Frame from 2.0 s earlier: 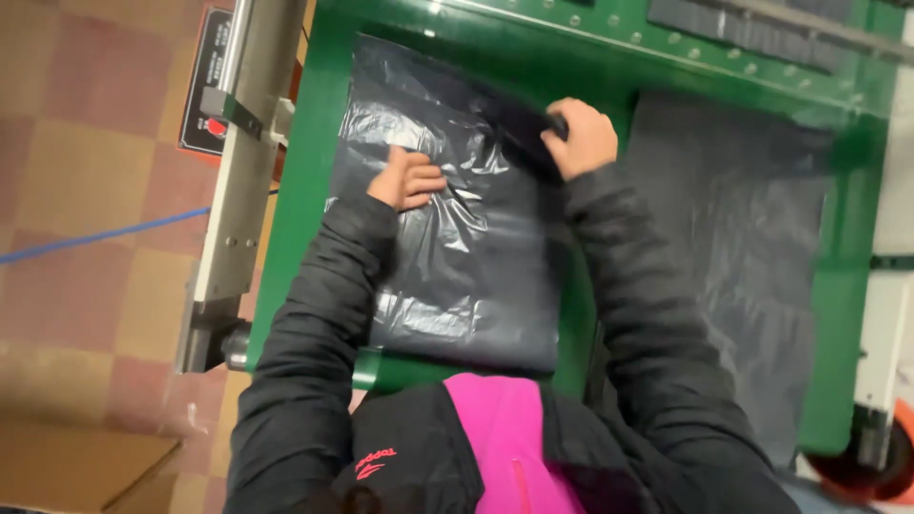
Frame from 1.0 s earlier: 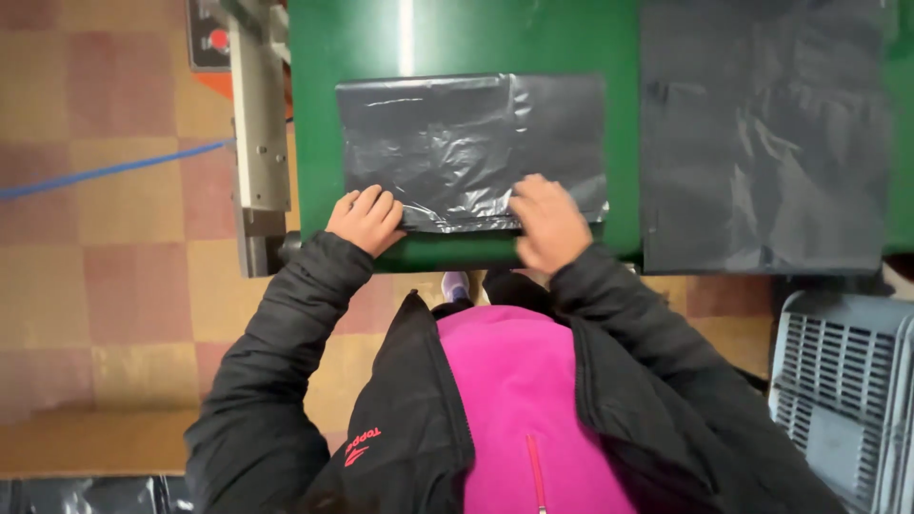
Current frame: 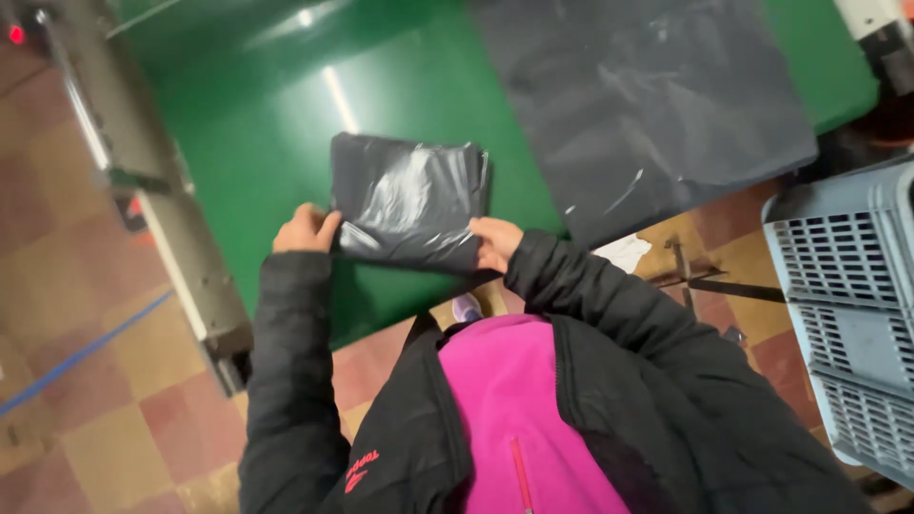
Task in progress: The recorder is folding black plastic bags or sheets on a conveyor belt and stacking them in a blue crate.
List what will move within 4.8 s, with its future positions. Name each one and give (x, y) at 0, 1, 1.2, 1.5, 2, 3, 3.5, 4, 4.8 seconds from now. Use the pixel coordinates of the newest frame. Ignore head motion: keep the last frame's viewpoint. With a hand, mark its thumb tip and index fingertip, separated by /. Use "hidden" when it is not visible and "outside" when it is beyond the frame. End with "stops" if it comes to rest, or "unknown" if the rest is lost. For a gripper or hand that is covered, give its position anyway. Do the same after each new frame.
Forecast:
black plastic bag: (410, 201) (390, 186) (390, 186) (390, 186) (390, 186) (390, 186) (390, 186) (390, 186) (428, 235)
black plastic bag: (650, 100) (620, 18) (590, 11) (573, 14) outside (639, 37) (668, 48) (691, 43) (418, 170)
left hand: (339, 211)/(323, 212) (519, 24)/(511, 11) (449, 14)/(455, 33) (471, 24)/(455, 30) outside (571, 165)/(571, 156) (587, 16)/(605, 36) (634, 33)/(623, 33) (382, 181)/(337, 170)
right hand: (477, 217)/(463, 221) outside outside outside outside (645, 147)/(630, 105) (714, 104)/(699, 113) (737, 89)/(730, 93) (480, 185)/(483, 151)

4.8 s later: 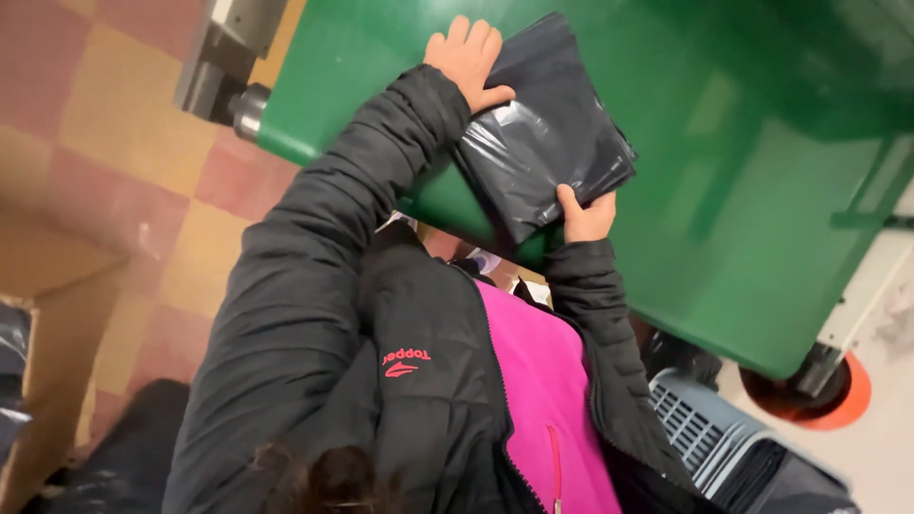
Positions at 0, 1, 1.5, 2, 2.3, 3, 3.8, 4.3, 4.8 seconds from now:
black plastic bag: (493, 178) outside outside hidden hidden hidden hidden hidden hidden
black plastic bag: (546, 126) outside outside hidden hidden hidden hidden hidden hidden
black plastic bag: outside outside outside (456, 124) (469, 146) outside (526, 32) (534, 17) (533, 43)
black plastic bag: outside outside outside (685, 182) (734, 162) (749, 193) stops
left hand: (511, 98)/(490, 42) (690, 394)/(729, 390) (480, 225)/(477, 231) (374, 255)/(383, 237) (420, 292)/(436, 265) outside (355, 74)/(336, 52) (382, 87)/(365, 65) outside
right hand: (562, 187)/(590, 166) outside (727, 471)/(717, 458) (665, 358)/(667, 338) (879, 300)/(840, 257) (570, 146)/(573, 135) outside outside outside

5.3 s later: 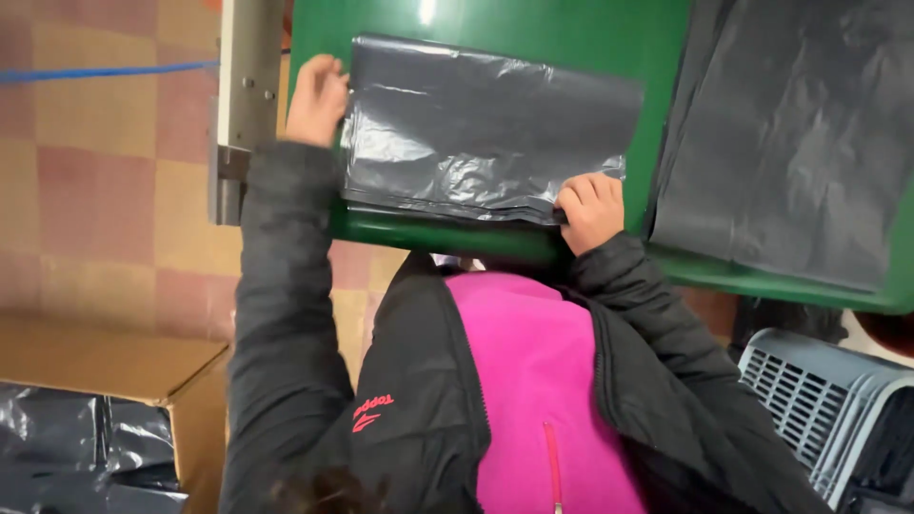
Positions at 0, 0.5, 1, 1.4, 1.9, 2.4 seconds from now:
black plastic bag: (488, 136) (515, 161) (561, 150) (573, 165) (545, 101) (545, 101)
black plastic bag: (793, 136) (793, 136) (793, 136) (793, 136) (749, 67) (744, 66)
left hand: (341, 76)/(349, 64) (430, 259)/(424, 252) (468, 113)/(450, 110) (535, 103)/(535, 56) outside (838, 32)/(858, 26)
right hand: (563, 208)/(561, 202) (470, 255)/(461, 217) (591, 199)/(565, 188) (672, 239)/(640, 233) (903, 191)/(892, 174) outside

